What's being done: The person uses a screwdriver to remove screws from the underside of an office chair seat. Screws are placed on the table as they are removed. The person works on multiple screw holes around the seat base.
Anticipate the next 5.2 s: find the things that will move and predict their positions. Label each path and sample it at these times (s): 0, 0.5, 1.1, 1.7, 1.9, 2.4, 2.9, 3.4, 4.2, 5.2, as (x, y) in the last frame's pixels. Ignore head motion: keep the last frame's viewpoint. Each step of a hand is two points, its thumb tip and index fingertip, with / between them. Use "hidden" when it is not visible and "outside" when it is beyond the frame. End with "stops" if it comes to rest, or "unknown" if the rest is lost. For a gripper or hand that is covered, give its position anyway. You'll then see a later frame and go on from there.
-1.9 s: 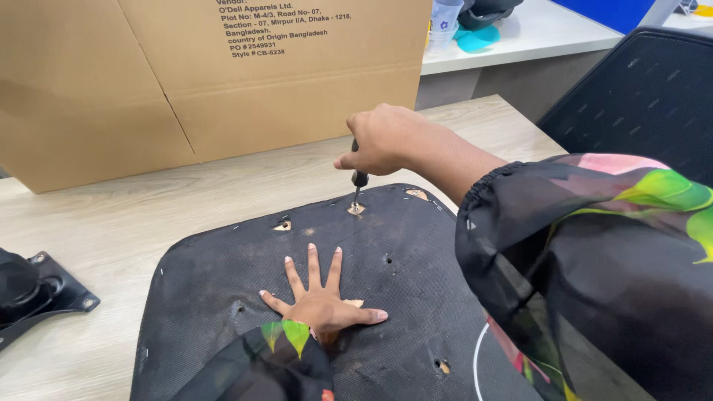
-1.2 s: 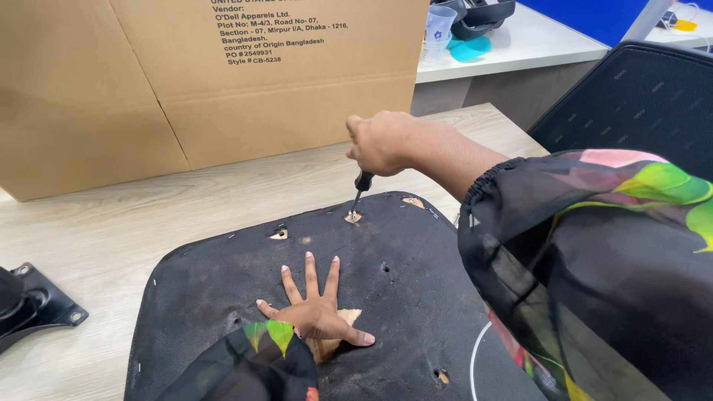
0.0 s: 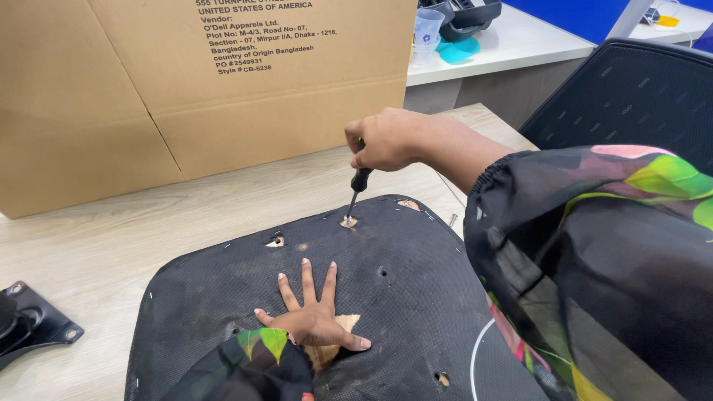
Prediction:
black-handled screwdriver: (361, 177) (365, 177) (358, 177) (353, 181) (350, 183) (350, 169) (354, 164) (349, 170) (350, 165) (349, 159)
left hand: (369, 343)/(329, 269) (371, 340)/(328, 268) (371, 341)/(329, 269) (351, 250)/(331, 224) (354, 240)/(345, 228) (358, 227)/(351, 227) stops
right hand: (353, 166)/(361, 155) (358, 163)/(371, 149) (366, 166)/(347, 151) (357, 179)/(352, 142) (314, 153)/(341, 138) (327, 132)/(354, 124) (353, 126)/(346, 123) (326, 139)/(335, 123) (339, 120)/(330, 112) (332, 123)/(334, 108)

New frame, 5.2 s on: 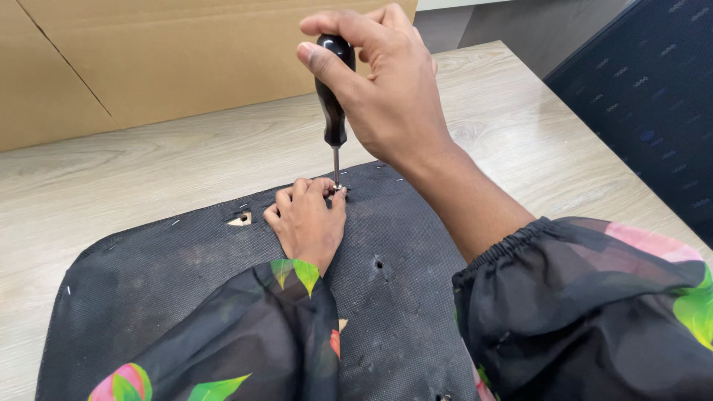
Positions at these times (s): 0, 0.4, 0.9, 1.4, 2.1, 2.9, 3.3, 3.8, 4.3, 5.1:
black-handled screwdriver: (334, 111) (335, 117) (328, 117) (376, 120) (379, 244) (374, 254) (374, 254) (374, 254) (376, 275) (365, 286)
silver screw: (338, 188) (339, 188) (340, 184) (339, 188) (331, 193) (328, 275) (341, 275) (324, 287) (379, 277) (451, 263)
left hand: (343, 192)/(332, 188) (343, 192)/(334, 190) (342, 190)/(333, 187) (339, 192)/(334, 187) (338, 197)/(333, 191) (331, 285)/(306, 248) (340, 331)/(326, 287) (328, 326)/(329, 294) (317, 314)/(321, 293) (364, 294)/(345, 265)
right hand: (312, 52)/(316, 30) (307, 58)/(317, 45) (288, 82)/(307, 70) (360, 76)/(396, 49) (374, 207)/(416, 178) (333, 265)/(333, 258) (344, 279)/(337, 264) (340, 295)/(327, 282) (356, 304)/(358, 294) (456, 268)/(452, 262)

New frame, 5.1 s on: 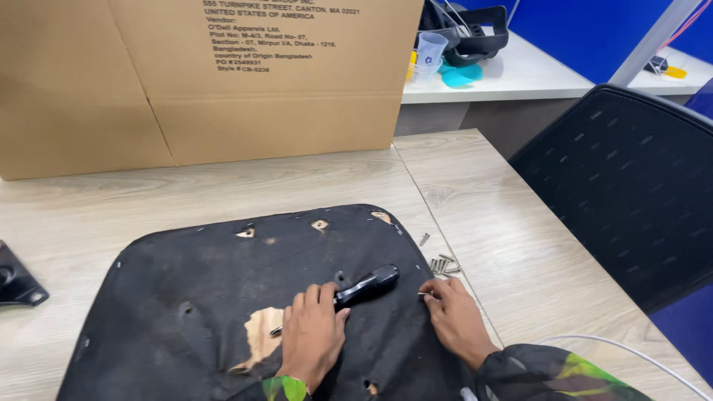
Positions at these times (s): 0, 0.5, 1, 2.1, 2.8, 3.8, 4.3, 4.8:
black-handled screwdriver: (346, 296) (363, 305) (382, 305) (445, 325) (475, 338) (481, 338) (488, 288) (477, 265)
black office chair seat: (273, 333) (273, 333) (273, 333) (277, 357) (283, 301) (258, 307) (265, 310) (267, 303)
silver screw: (424, 294) (444, 289) hidden hidden hidden hidden hidden hidden
left hand: (349, 314)/(335, 289) (358, 313)/(339, 303) (380, 312)/(361, 305) (370, 381)/(314, 328) (400, 309)/(359, 275) (407, 350)/(354, 280) (422, 340)/(402, 295) (431, 341)/(422, 315)
right hand: (428, 298)/(426, 294) (447, 284)/(452, 286) (387, 273)/(388, 283) (405, 287)/(415, 292) (435, 279)/(450, 288) (415, 314)/(421, 308) (461, 236)/(469, 251) (444, 225)/(455, 246)

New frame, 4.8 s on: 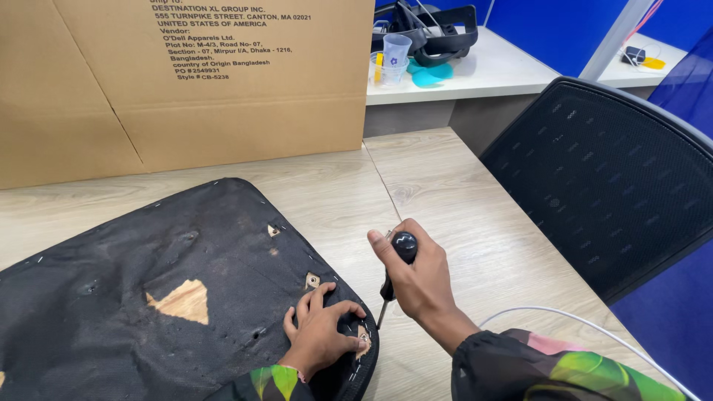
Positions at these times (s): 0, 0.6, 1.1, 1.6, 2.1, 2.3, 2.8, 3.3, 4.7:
black-handled screwdriver: (391, 278) (382, 281) (383, 281) (381, 285) (378, 289) (382, 297) (385, 280) (367, 268) (361, 275)
silver screw: (364, 339) (367, 339) (367, 337) (367, 333) (366, 330) (365, 334) (364, 336) (363, 327) (358, 324)
left hand: (368, 350)/(364, 322) (371, 356)/(366, 326) (370, 348)/(367, 336) (369, 339)/(366, 329) (369, 339)/(365, 332) (369, 340)/(365, 332) (365, 342)/(361, 332) (367, 335)/(361, 323) (359, 331)/(356, 319)
right hand: (373, 233)/(387, 255) (361, 237)/(381, 259) (364, 238)/(384, 260) (364, 242)/(385, 259) (361, 248)/(385, 255) (367, 257)/(393, 260) (359, 255)/(386, 226) (343, 229)/(367, 208) (357, 247)/(354, 222)

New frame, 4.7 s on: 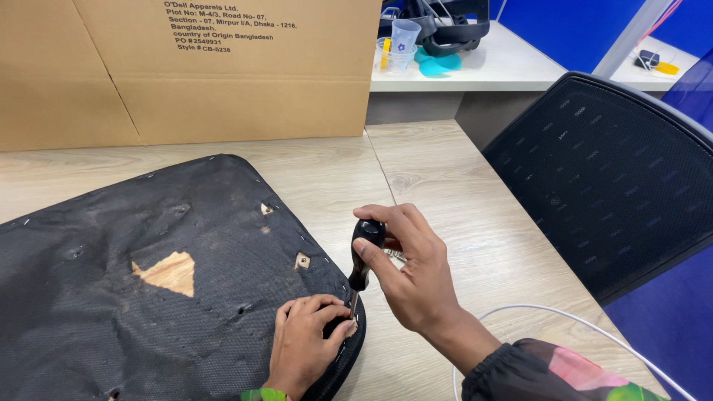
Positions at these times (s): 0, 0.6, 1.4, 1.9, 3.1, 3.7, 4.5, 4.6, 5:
black-handled screwdriver: (360, 271) (359, 273) (357, 267) (344, 265) (353, 273) (360, 271) (348, 272) (348, 277) (354, 274)
right hand: (358, 241)/(356, 215) (356, 237)/(350, 219) (344, 234)/(346, 202) (322, 246)/(317, 227) (338, 250)/(334, 231) (366, 242)/(352, 215) (347, 250)/(331, 225) (337, 250)/(328, 228) (352, 247)/(335, 227)

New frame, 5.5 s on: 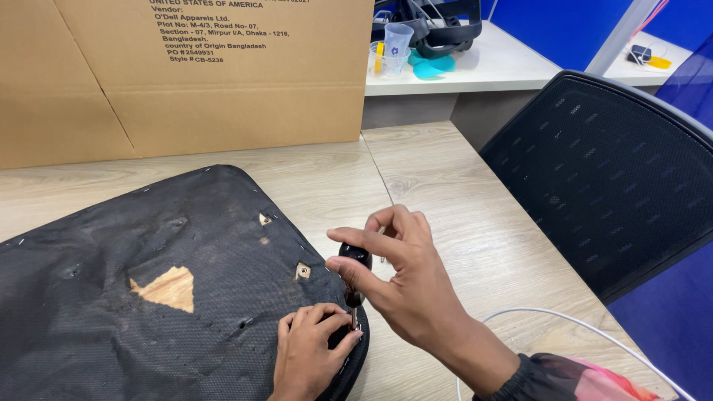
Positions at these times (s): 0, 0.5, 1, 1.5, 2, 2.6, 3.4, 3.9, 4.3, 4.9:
right hand: (335, 267)/(331, 239) (345, 259)/(330, 236) (345, 255)/(335, 228) (344, 260)/(329, 238) (363, 248)/(335, 239) (344, 261)/(339, 244) (362, 257)/(336, 247) (342, 268)/(330, 244) (346, 256)/(329, 244) (350, 250)/(342, 232)

